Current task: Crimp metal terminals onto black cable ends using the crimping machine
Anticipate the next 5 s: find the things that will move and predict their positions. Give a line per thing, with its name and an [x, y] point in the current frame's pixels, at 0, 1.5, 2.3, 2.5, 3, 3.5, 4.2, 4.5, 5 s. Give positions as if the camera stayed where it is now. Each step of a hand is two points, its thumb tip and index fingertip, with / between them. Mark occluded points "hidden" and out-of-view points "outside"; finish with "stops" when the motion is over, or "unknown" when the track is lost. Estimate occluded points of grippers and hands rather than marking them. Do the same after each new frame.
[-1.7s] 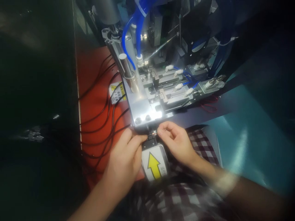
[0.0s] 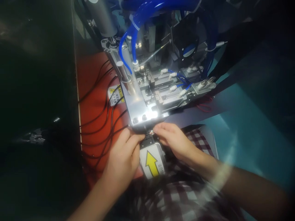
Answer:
left hand: [137, 140]/[145, 137] [134, 142]/[139, 138] [131, 143]/[141, 139] [130, 143]/[140, 140] [125, 147]/[138, 141] [123, 146]/[136, 140] [118, 149]/[130, 142] [118, 148]/[131, 144] [118, 148]/[130, 144]
right hand: [152, 128]/[155, 135] [154, 127]/[158, 135] [154, 128]/[156, 134] [155, 129]/[157, 135] [156, 126]/[157, 136] [158, 126]/[158, 134] [162, 139]/[152, 135] [162, 142]/[153, 139] [161, 132]/[153, 131]

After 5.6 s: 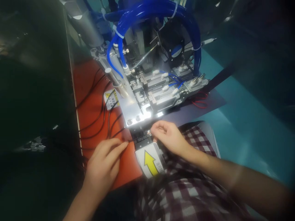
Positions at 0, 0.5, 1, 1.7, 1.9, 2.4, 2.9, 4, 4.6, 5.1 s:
small metal terminal: [149, 132] [148, 134] [153, 131] [150, 132] [152, 131] [154, 131] [150, 131] hidden [163, 178] hidden
left hand: [117, 150]/[128, 144] [117, 151]/[127, 145] [116, 151]/[127, 145] [118, 151]/[127, 144] [117, 150]/[127, 145] [117, 150]/[127, 144] [116, 151]/[127, 145] [109, 133]/[121, 130] [121, 130]/[122, 130] [115, 131]/[123, 129]
right hand: [150, 130]/[152, 133] [155, 144]/[148, 134] [157, 131]/[154, 132] [150, 130]/[152, 135] [153, 128]/[155, 136] [155, 129]/[157, 135] [150, 129]/[153, 133] [174, 178]/[179, 181] [164, 191]/[169, 194] outside

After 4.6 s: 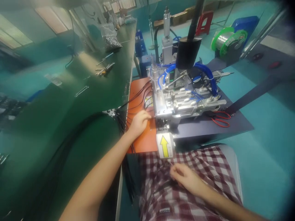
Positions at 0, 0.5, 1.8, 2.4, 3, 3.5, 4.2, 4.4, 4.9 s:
small metal terminal: [171, 164] hidden [169, 135] [172, 137] [172, 142] [170, 140] [168, 133] [168, 130] [166, 127]
left hand: [151, 118]/[151, 119] [147, 118]/[152, 119] [167, 137]/[168, 140] [169, 140]/[168, 145] [169, 143]/[172, 147] [168, 144]/[168, 148] [167, 134]/[167, 134] [168, 129]/[166, 133] [166, 126]/[164, 131]
right hand: [170, 173]/[173, 178] [149, 196]/[149, 195] [173, 134]/[173, 140] [177, 133]/[174, 136] [176, 138]/[173, 141] [177, 138]/[181, 146] [172, 135]/[172, 138] [170, 131]/[170, 134] [168, 128]/[169, 131]

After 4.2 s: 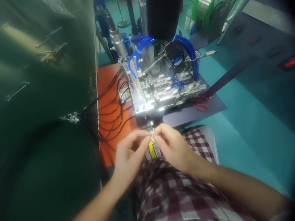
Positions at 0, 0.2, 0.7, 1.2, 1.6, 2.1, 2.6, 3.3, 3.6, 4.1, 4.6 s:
small metal terminal: [152, 135] [151, 131] [149, 128] [147, 128] [148, 129] [150, 131] [151, 133] [154, 138] [158, 143] [155, 140] [148, 130]
left hand: [151, 138]/[150, 137] [151, 132]/[149, 136] [149, 127]/[147, 133] [146, 127]/[146, 133] [147, 128]/[147, 134] [150, 132]/[149, 136] [148, 132]/[148, 138] [154, 138]/[154, 141] [157, 143]/[156, 147] [156, 141]/[155, 143] [147, 130]/[145, 136]
right hand: [157, 136]/[157, 141] [154, 133]/[154, 137] [151, 129]/[153, 133] [156, 131]/[148, 123] [158, 134]/[148, 128] [151, 129]/[151, 131] [150, 131]/[152, 136] [156, 137]/[157, 140] [157, 140]/[159, 143] [156, 137]/[156, 139] [152, 129]/[151, 131]

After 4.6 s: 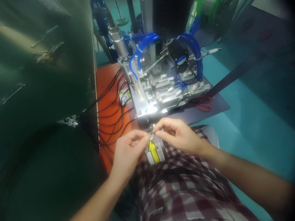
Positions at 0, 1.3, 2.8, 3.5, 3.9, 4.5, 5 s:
small metal terminal: [152, 134] [154, 137] [153, 137] [149, 136] [151, 136] [153, 138] [154, 141]
right hand: [156, 134]/[155, 135] [157, 136]/[157, 141] [155, 134]/[157, 139] [151, 134]/[154, 141] [156, 136]/[156, 140] [153, 138]/[159, 143] [154, 143]/[162, 145]

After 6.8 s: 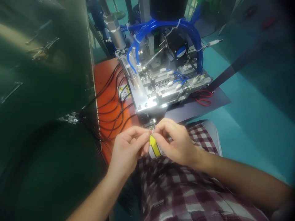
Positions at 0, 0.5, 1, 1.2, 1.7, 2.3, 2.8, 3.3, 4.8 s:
small metal terminal: [151, 132] [151, 129] [150, 129] [151, 131] [151, 130] [152, 133] [153, 135] [156, 136] [160, 146]
left hand: [153, 133]/[151, 137] [152, 132]/[150, 137] [151, 133]/[150, 138] [152, 133]/[151, 137] [151, 132]/[150, 137] [153, 133]/[152, 139] [154, 136]/[155, 144] [157, 136]/[156, 140] [163, 148]/[158, 152]
right hand: [155, 133]/[157, 138] [160, 126]/[154, 123] [159, 129]/[152, 128] [158, 129]/[156, 131] [158, 128]/[155, 127] [152, 129]/[155, 132] [154, 133]/[157, 135] [155, 134]/[159, 134] [158, 143]/[162, 147]

